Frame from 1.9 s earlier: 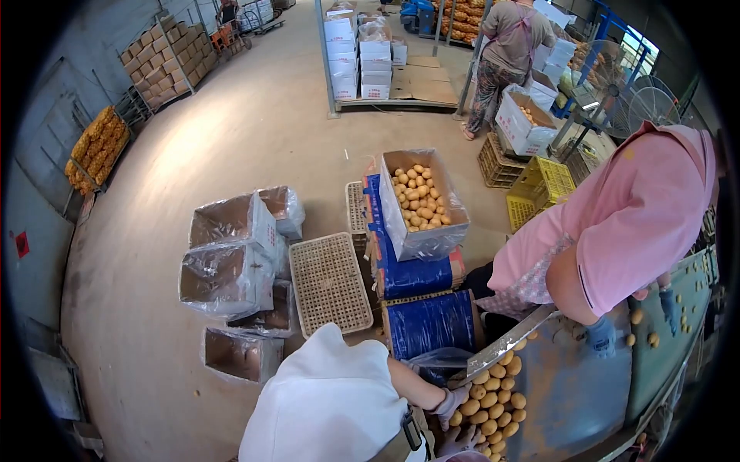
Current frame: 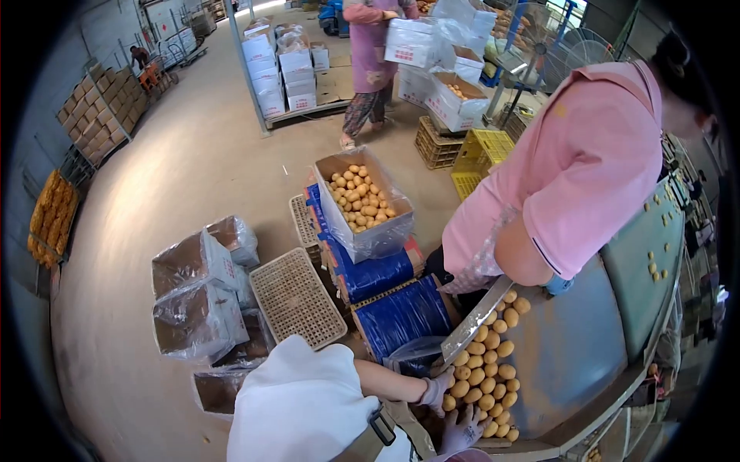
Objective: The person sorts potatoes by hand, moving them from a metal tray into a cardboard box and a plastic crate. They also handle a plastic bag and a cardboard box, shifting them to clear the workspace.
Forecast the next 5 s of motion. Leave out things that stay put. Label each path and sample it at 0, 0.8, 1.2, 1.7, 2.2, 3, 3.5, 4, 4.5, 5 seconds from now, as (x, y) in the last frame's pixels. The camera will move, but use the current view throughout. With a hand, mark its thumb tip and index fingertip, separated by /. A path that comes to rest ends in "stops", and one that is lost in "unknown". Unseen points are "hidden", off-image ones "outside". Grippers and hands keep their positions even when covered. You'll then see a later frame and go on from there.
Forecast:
left hand: (466, 379)/(448, 383) (454, 364)/(435, 393) (454, 365)/(438, 394) (458, 366)/(441, 389) (460, 367)/(461, 383) (462, 371)/(473, 388) (462, 381)/(471, 391) (456, 373)/(459, 393) (461, 384)/(470, 394) (455, 372)/(465, 390)
right hand: (455, 412)/(470, 406) (454, 413)/(471, 406) (456, 412)/(472, 405) (457, 411)/(472, 403) (460, 412)/(475, 405) (482, 425)/(490, 420) (447, 409)/(456, 402) (548, 452)/(558, 452) (464, 428)/(478, 420) (458, 402)/(470, 385)

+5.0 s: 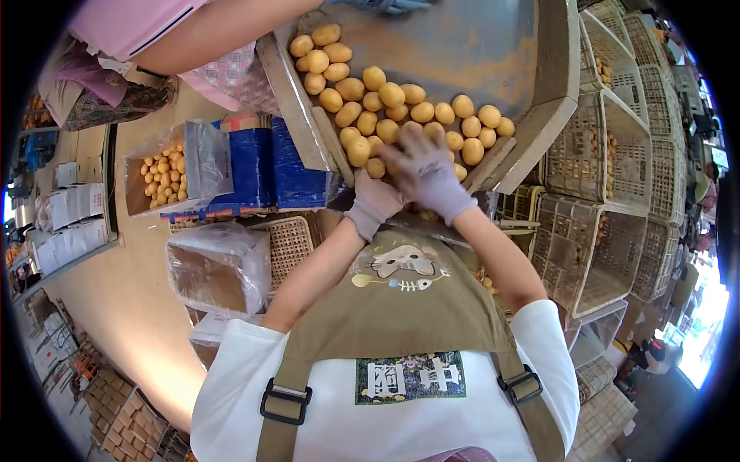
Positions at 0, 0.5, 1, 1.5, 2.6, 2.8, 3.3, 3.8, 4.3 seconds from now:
yellow potato: hidden hidden (454, 110) (461, 126) (484, 148) (521, 232) hidden hidden hidden
right hand: (404, 174)/(388, 150) (425, 176)/(418, 150) (454, 121)/(460, 99) (456, 134)/(465, 119) (479, 162)/(491, 141) (515, 238)/(530, 223) (414, 171)/(404, 148) (444, 162)/(437, 135) (401, 148)/(401, 137)

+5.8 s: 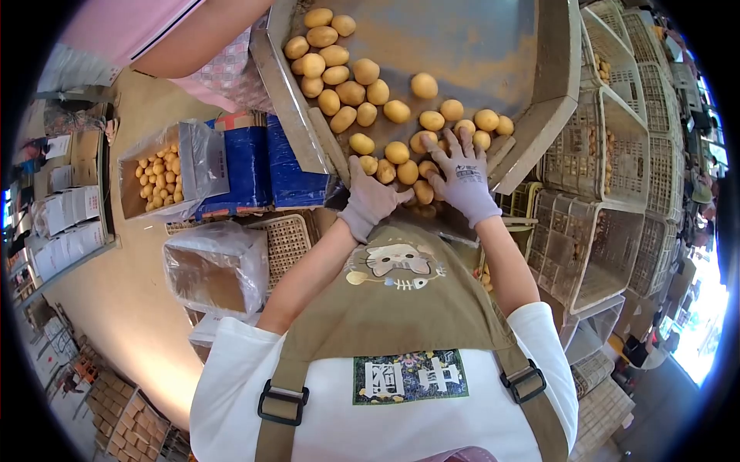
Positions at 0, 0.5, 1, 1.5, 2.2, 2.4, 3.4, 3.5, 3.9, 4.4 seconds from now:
right hand: (432, 173)/(426, 139) (410, 161)/(401, 138) (391, 176)/(381, 157) (504, 234)/(512, 215) (415, 162)/(403, 130) (428, 188)/(420, 150) (426, 186)/(422, 150) stops

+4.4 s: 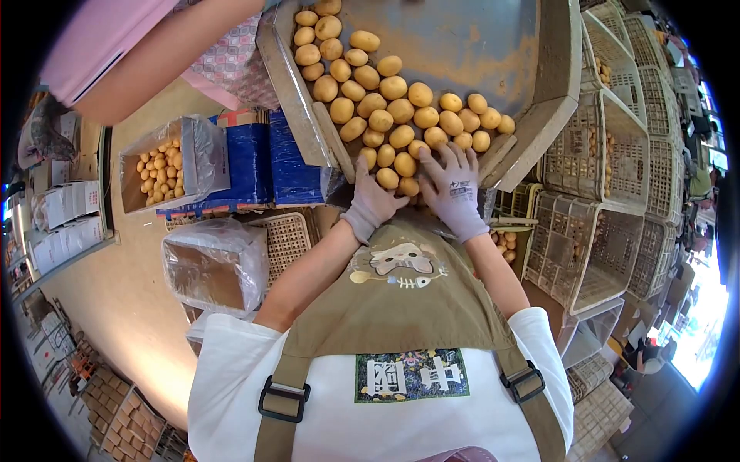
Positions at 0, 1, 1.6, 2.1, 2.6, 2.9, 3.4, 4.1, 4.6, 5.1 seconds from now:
yellow potato: hidden (366, 118) (366, 118) (366, 118) (363, 120) (375, 128) (428, 141) hidden hidden hidden
left hand: (363, 154)/(394, 152) (371, 151)/(403, 143) (389, 165)/(407, 147) (378, 159)/(397, 154) (357, 148)/(397, 146) (346, 150)/(393, 149) (347, 149)/(405, 144) (362, 147)/(394, 151) stops
right hand: (426, 178)/(424, 148) (432, 164)/(422, 134) (431, 165)/(421, 135) (418, 155)/(419, 127) (372, 142)/(367, 120) (385, 145)/(378, 107) (448, 133)/(403, 134) (449, 146)/(453, 125) (420, 181)/(418, 145) (422, 171)/(423, 144)

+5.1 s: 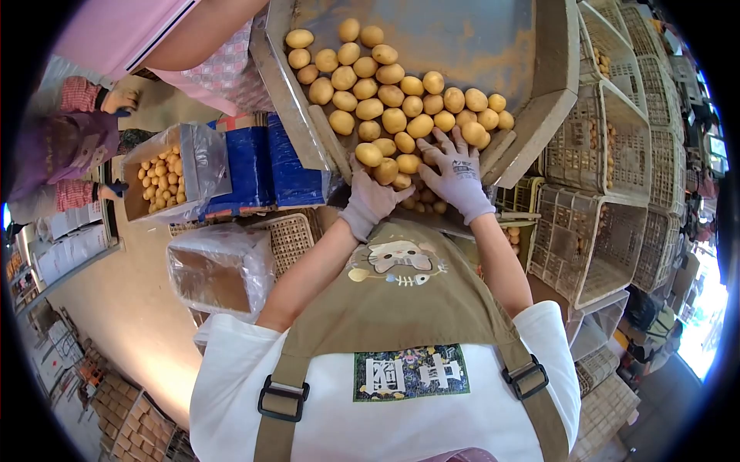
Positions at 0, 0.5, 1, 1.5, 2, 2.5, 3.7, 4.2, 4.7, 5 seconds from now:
yellow potato: hidden hidden hidden hidden hidden hidden hidden (432, 101) (608, 129) hidden
left hand: (357, 149)/(393, 141) (378, 164)/(394, 161) (353, 151)/(393, 147) (365, 150)/(401, 147) (368, 149)/(401, 145) (352, 149)/(395, 147) (364, 152)/(399, 152) (362, 150)/(398, 153) (365, 149)/(402, 151) (379, 155)/(402, 157)
right hand: (421, 170)/(421, 143) (416, 144)/(418, 119) (407, 156)/(398, 130) (431, 102)/(433, 83) (434, 130)/(429, 103) (366, 116)/(379, 99) (460, 161)/(465, 133) (428, 126)/(426, 105) (565, 139)/(578, 119) (419, 170)/(415, 145)

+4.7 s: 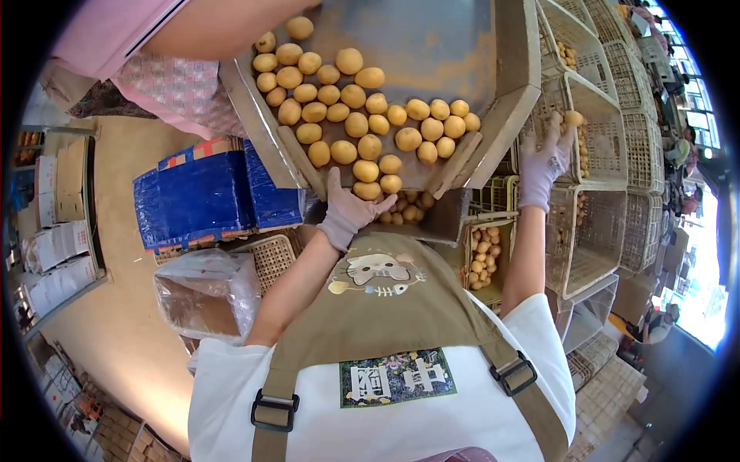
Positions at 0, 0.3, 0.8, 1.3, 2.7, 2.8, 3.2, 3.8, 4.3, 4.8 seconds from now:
left hand: (335, 165)/(372, 163) (349, 170)/(372, 170) (328, 167)/(361, 162) (333, 166)/(368, 160) (318, 161)/(364, 152) (321, 162)/(365, 154) (355, 179)/(365, 170) (334, 167)/(363, 164) (349, 172)/(368, 169) (330, 166)/(369, 160)
right hand: (530, 134)/(541, 112) (388, 181)/(383, 156) (389, 159)/(383, 127) (399, 180)/(394, 145) (400, 171)/(394, 139) (400, 171)/(395, 141) (386, 181)/(378, 147) (388, 184)/(381, 153) (376, 163)/(367, 138) (405, 118)/(414, 97)

